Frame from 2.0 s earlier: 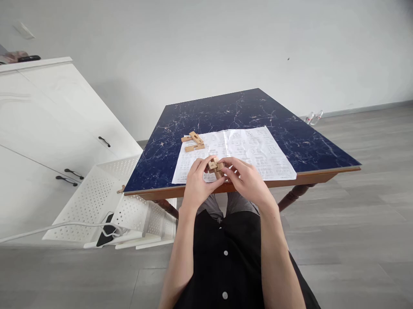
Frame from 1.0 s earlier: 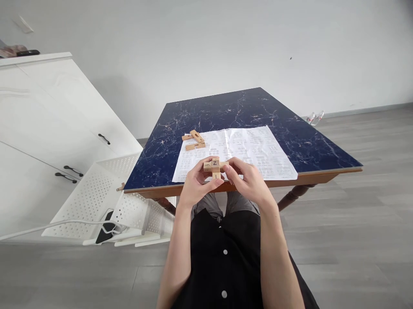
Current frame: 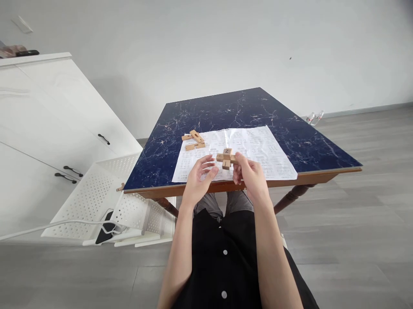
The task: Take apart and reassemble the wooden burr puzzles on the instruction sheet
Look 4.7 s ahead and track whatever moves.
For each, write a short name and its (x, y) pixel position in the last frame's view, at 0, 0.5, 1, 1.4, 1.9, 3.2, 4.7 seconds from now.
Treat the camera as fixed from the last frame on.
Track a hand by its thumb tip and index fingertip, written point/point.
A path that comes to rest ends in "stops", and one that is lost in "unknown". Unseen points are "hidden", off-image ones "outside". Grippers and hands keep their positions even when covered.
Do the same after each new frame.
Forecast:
small chunky wooden burr puzzle: (226, 159) (258, 144) (267, 133) stops
flat wooden piece with slot: (197, 136) (197, 136) (197, 136) (197, 136) (201, 136) (202, 141) (211, 147)
left hand: (219, 167)/(213, 156) (219, 168)/(215, 162) (222, 169)/(218, 162) (209, 154)/(207, 148) (205, 136)/(201, 132) (208, 141)/(201, 136) (214, 153)/(213, 146)
right hand: (235, 151)/(236, 173) (253, 150)/(247, 156) (241, 156)/(240, 159) (239, 157)/(237, 161) (247, 153)/(243, 158) (248, 159)/(243, 163) (234, 164)/(230, 166)

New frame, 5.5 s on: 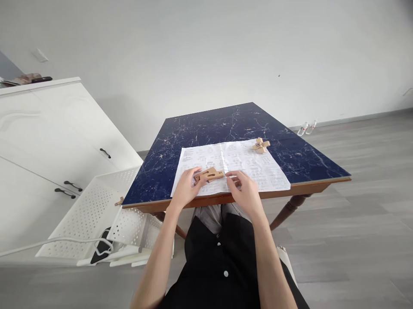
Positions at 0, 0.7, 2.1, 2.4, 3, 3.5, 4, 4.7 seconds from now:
flat wooden piece with slot: (206, 173) (206, 177) (226, 175) (232, 175) (230, 177) (229, 176) (223, 174) (210, 173)
flat notched wooden piece with number mark: (216, 177) (206, 181) (209, 182) (210, 182) (207, 184) (207, 180) (205, 176) (203, 177)
left hand: (207, 177)/(203, 169) (199, 174)/(201, 171) (199, 178)/(199, 181) (202, 178)/(201, 181) (212, 184)/(204, 182) (210, 183)/(204, 187) (203, 177)/(202, 183) (203, 179)/(206, 184)
right hand: (227, 177)/(224, 178) (216, 184)/(207, 174) (225, 170)/(219, 174) (230, 168)/(226, 173) (230, 169)/(223, 173) (234, 168)/(222, 170) (227, 170)/(217, 170) (211, 178)/(208, 164)

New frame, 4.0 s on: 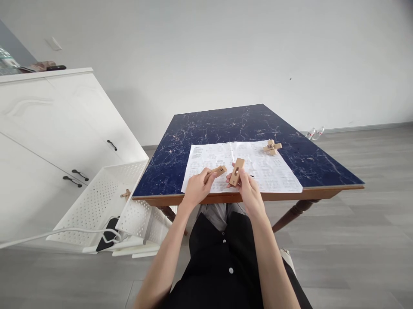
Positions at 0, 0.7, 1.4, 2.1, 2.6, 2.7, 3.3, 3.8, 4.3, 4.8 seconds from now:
flat wooden piece with slot: (237, 172) (223, 170) (222, 169) (223, 171) (221, 173) (221, 172) (226, 170) (230, 167) (224, 170) (222, 170)
right hand: (241, 167)/(230, 167) (224, 175)/(220, 161) (220, 177)/(219, 161) (218, 177)/(218, 161) (216, 178)/(217, 161) (215, 179)/(217, 161) (225, 175)/(226, 157) (222, 176)/(231, 156) (222, 177)/(220, 159) (223, 178)/(220, 160)

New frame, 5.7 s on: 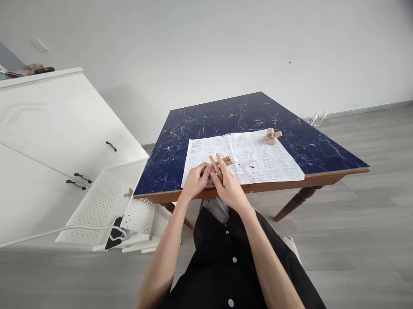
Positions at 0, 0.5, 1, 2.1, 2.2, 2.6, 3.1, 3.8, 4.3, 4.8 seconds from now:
flat wooden piece with slot: (215, 166) (207, 161) (199, 158) (198, 158) (199, 158) (197, 155) (201, 158) stops
flat notched wooden piece with number mark: (212, 168) (211, 157) (201, 153) (201, 153) (201, 153) (198, 149) (201, 150) stops
flat notched wooden piece: (225, 162) (225, 162) (215, 166) (212, 175) (212, 174) (221, 161) (222, 157) stops
left hand: (214, 165)/(211, 176) (202, 160)/(205, 168) (193, 158)/(197, 167) (194, 158)/(197, 168) (193, 158)/(197, 168) (198, 158)/(198, 163) (205, 161)/(203, 160) (207, 163)/(205, 161) (209, 164)/(210, 165) (209, 164)/(211, 167)
right hand: (213, 175)/(216, 153) (219, 169)/(227, 150) (216, 175)/(212, 164) (208, 177)/(213, 165) (207, 177)/(214, 164) (216, 165)/(220, 156) (218, 162)/(219, 150) (216, 165)/(219, 149) stops

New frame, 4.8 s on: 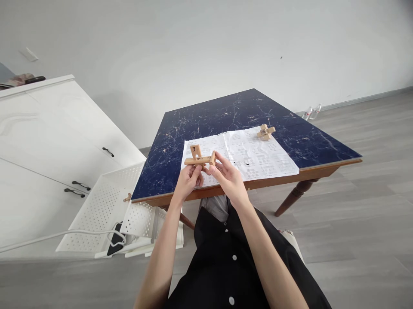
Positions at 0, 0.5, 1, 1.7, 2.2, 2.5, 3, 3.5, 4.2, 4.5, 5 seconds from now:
flat wooden piece with slot: (197, 160) (198, 161) (198, 161) (198, 161) (198, 161) (201, 163) (206, 165) (210, 165) (234, 155) (271, 142) (280, 142)
flat notched wooden piece with number mark: (196, 153) (197, 153) (196, 153) (197, 153) (198, 153) (201, 155) (204, 156) (208, 158) (234, 149) (269, 136) (277, 137)
flat notched wooden piece: (213, 159) (214, 158) (213, 159) (211, 159) (213, 160) (208, 163) (207, 166) (207, 168) (231, 157) (270, 143) (279, 143)
left hand: (204, 165)/(206, 167) (204, 165)/(207, 165) (204, 165)/(205, 166) (203, 166)/(204, 169) (204, 165)/(204, 168) (206, 168)/(207, 169) (211, 172)/(209, 180) (213, 176)/(206, 187) (215, 174)/(217, 175) (213, 174)/(215, 175) (209, 173)/(212, 174)
right hand: (210, 166)/(213, 149) (211, 166)/(215, 149) (211, 166)/(213, 150) (218, 163)/(211, 152) (209, 169)/(215, 150) (205, 171)/(209, 153) (203, 173)/(213, 153) (203, 174)/(217, 154) (227, 160)/(241, 148) (257, 147)/(279, 136) (265, 148)/(290, 136)

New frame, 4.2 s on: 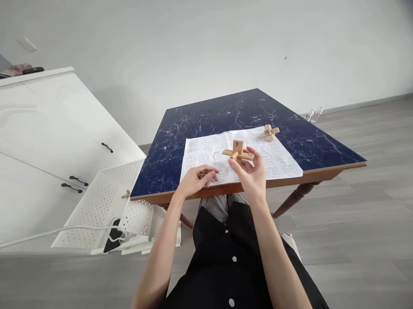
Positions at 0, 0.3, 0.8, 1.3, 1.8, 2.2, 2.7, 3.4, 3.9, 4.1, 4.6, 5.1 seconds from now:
flat wooden piece with slot: (238, 154) (276, 142) (284, 143) stops
flat notched wooden piece with number mark: (238, 149) (274, 137) (282, 138) stops
flat notched wooden piece: (235, 156) (274, 143) (283, 145) stops
left hand: (217, 173)/(219, 174) (215, 173)/(217, 174) (212, 172)/(214, 174) (208, 169)/(211, 171) (210, 165)/(210, 168) (212, 160)/(210, 164) (209, 161)/(209, 165) (209, 165)/(210, 167) (208, 166)/(211, 167) stops
right hand: (231, 160)/(245, 148) (261, 147)/(284, 137) (269, 148)/(294, 137) (255, 157)/(255, 155) (250, 150)/(249, 152) (252, 150)/(251, 153) (251, 151)/(250, 155) (249, 152)/(251, 157) (248, 154)/(250, 158) stops

